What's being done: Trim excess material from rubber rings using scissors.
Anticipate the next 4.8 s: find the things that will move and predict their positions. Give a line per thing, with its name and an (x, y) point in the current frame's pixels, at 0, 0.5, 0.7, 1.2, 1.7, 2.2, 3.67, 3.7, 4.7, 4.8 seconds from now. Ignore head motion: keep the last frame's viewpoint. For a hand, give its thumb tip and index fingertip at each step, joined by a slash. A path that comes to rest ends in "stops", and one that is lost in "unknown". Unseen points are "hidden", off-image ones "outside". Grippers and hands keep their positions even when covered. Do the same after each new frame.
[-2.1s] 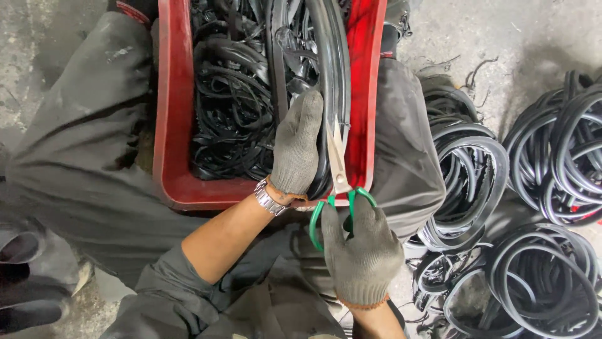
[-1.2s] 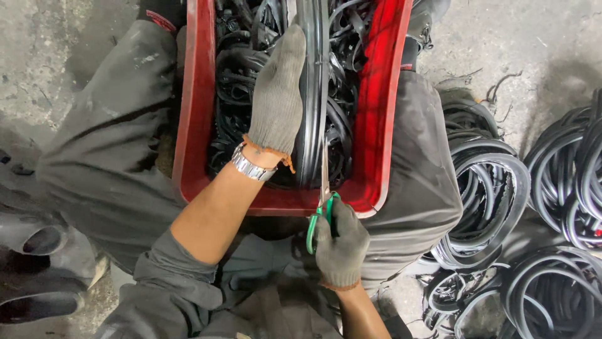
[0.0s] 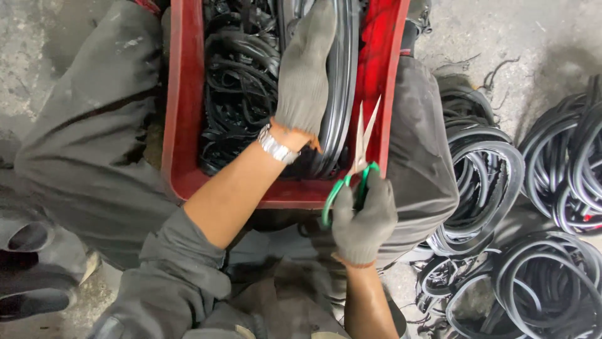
green-handled scissors: (359, 162) (350, 152) (349, 147) (365, 150) (352, 147) (354, 138) (342, 192) (339, 195) (319, 171) (319, 164)
black rubber ring: (337, 75) (352, 56) (351, 59) (348, 62) (352, 58) (349, 61) (322, 75) (322, 76) (299, 90) (296, 89)
left hand: (328, 25)/(331, 1) outside outside outside/(341, 14) (336, 1)/(334, 15) (327, 3)/(325, 18) (312, 91)/(314, 80) (310, 97)/(316, 89) (291, 129)/(291, 97) (289, 130)/(291, 99)
right hand: (348, 183)/(368, 168) (328, 170)/(361, 164) (329, 164)/(358, 160) (353, 166)/(363, 158) (335, 164)/(364, 156) (341, 158)/(360, 151) (337, 215)/(340, 197) (335, 217)/(338, 200) (316, 195)/(323, 182) (318, 186)/(325, 171)

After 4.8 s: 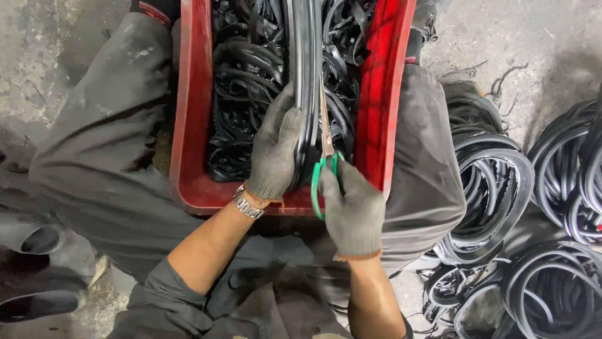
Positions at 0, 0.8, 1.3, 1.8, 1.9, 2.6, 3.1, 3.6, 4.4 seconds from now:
green-handled scissors: (327, 148) (337, 99) (349, 139) (327, 149) (322, 149) (323, 134) (336, 95) (336, 122) (319, 167)
black rubber ring: (306, 75) (291, 74) (330, 54) (316, 39) (314, 42) (316, 42) (313, 54) (310, 67) (311, 64)
left hand: (299, 113)/(300, 86) outside/(292, 5) outside outside (307, 1)/outside (309, 33)/(317, 17) (308, 79)/(318, 59) (315, 15)/(327, 17) (308, 79)/(299, 31)
right hand: (326, 168)/(332, 156) (340, 123)/(347, 114) (348, 158)/(346, 148) (325, 170)/(335, 154) (321, 171)/(332, 155) (319, 156)/(328, 143) (333, 119)/(342, 109) (336, 143)/(341, 134) (318, 191)/(326, 175)

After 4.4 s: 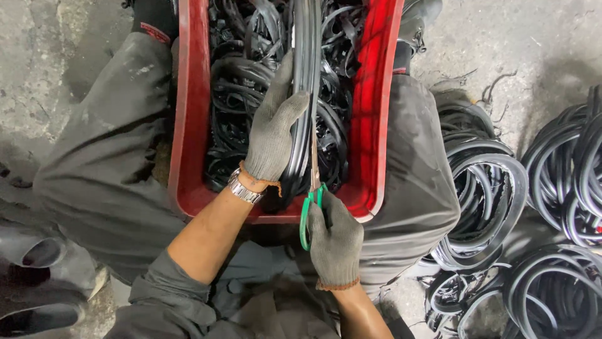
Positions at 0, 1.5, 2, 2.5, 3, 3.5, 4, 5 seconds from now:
green-handled scissors: (315, 181) (337, 174) (327, 175) (312, 196) (321, 163) (324, 123) (340, 140) (324, 161)
black rubber ring: (305, 85) (338, 94) (319, 73) (308, 99) (311, 89) (309, 88) (316, 106) (308, 71)
left hand: (302, 98)/(293, 55) (352, 6)/(385, 34) (319, 83)/(321, 61) (301, 83)/(295, 52) (304, 95)/(298, 63) (303, 107)/(297, 73) (312, 90)/(307, 60) (303, 60)/(300, 36)
right hand: (315, 204)/(322, 188) (338, 179)/(331, 173) (329, 196)/(329, 184) (310, 216)/(319, 200) (315, 184)/(323, 175) (321, 140)/(325, 135) (313, 169)/(322, 155) (320, 182)/(326, 170)

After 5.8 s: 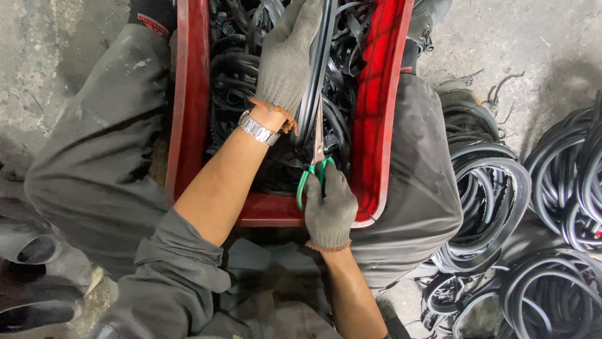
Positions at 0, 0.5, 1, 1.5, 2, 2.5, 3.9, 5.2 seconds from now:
green-handled scissors: (319, 153) (335, 129) (326, 171) (323, 149) (336, 108) (353, 120) (318, 158) (340, 106)
black rubber ring: (317, 66) (336, 59) (317, 72) (315, 68) (316, 71) (331, 80) (304, 90) (332, 45)
left hand: (313, 12)/outside (330, 68)/(331, 46) (307, 73)/(313, 55) (309, 78)/(311, 59) (310, 84)/(316, 65) (320, 158)/(318, 136) (296, 66)/(306, 60) (238, 95)/(209, 18)
right hand: (313, 175)/(327, 161) (331, 146)/(337, 147) (324, 191)/(333, 178) (319, 170)/(325, 161) (333, 128)/(338, 124) (335, 145)/(339, 135) (313, 180)/(320, 172) (387, 108)/(378, 103)

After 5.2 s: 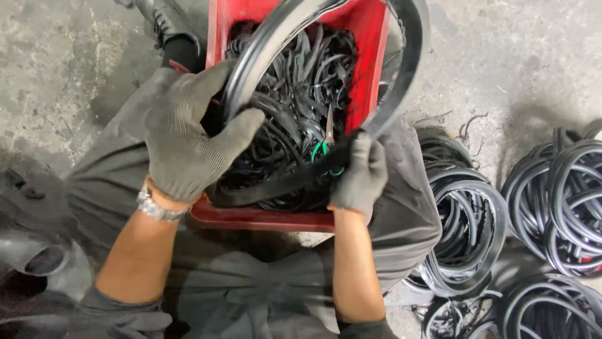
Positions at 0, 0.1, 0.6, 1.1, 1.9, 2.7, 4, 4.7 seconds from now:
green-handled scissors: (328, 141) (328, 141) (328, 141) (329, 156) (329, 161) (316, 222) (307, 220) (306, 196)
black rubber ring: (318, 94) (320, 95) (313, 172) (237, 94) (289, 104) (303, 128) (292, 134) (294, 129)
left hand: (256, 118)/(241, 73) (239, 92)/(228, 70) (210, 110)/(208, 91) (195, 31)/(243, 69) (281, 78)/(296, 81) (294, 137)/(306, 131) (280, 127)/(297, 129) (282, 135)/(294, 137)
right hand: (364, 142)/(358, 140) (388, 147)/(381, 143) (392, 127)/(366, 131) (334, 124)/(322, 136) (317, 182)/(330, 180) (316, 243)/(329, 228) (302, 240)/(320, 226) (300, 214)/(316, 203)

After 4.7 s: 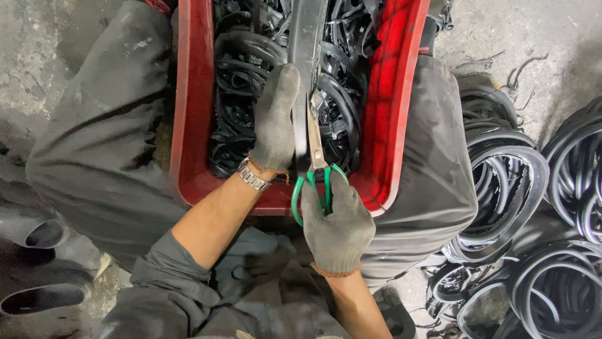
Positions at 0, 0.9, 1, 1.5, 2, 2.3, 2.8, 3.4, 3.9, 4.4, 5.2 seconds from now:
green-handled scissors: (318, 158) (325, 143) (330, 130) (340, 87) (340, 142) (335, 162) (321, 160) (327, 133) (340, 91) (325, 151) (322, 150)
black rubber ring: (305, 66) (310, 65) (313, 62) (313, 57) (324, 39) (331, 37) (316, 46) (319, 49) (314, 47) (318, 55) (313, 60)
left hand: (288, 75)/(304, 77) (299, 84)/(318, 84) (304, 86)/(321, 87) (311, 86)/(324, 84) outside outside (295, 44)/(314, 40) (302, 54)/(317, 47) (305, 61)/(325, 57) (311, 8)/(341, 17) (293, 37)/(325, 47)
right hand: (309, 182)/(330, 169) (317, 166)/(335, 156) (322, 153)/(338, 145) (335, 112)/(352, 104) (331, 169)/(354, 149) (328, 188)/(348, 167) (312, 181)/(333, 168) (315, 155)/(336, 143) (332, 118)/(346, 108) (321, 177)/(337, 159) (312, 172)/(330, 163)

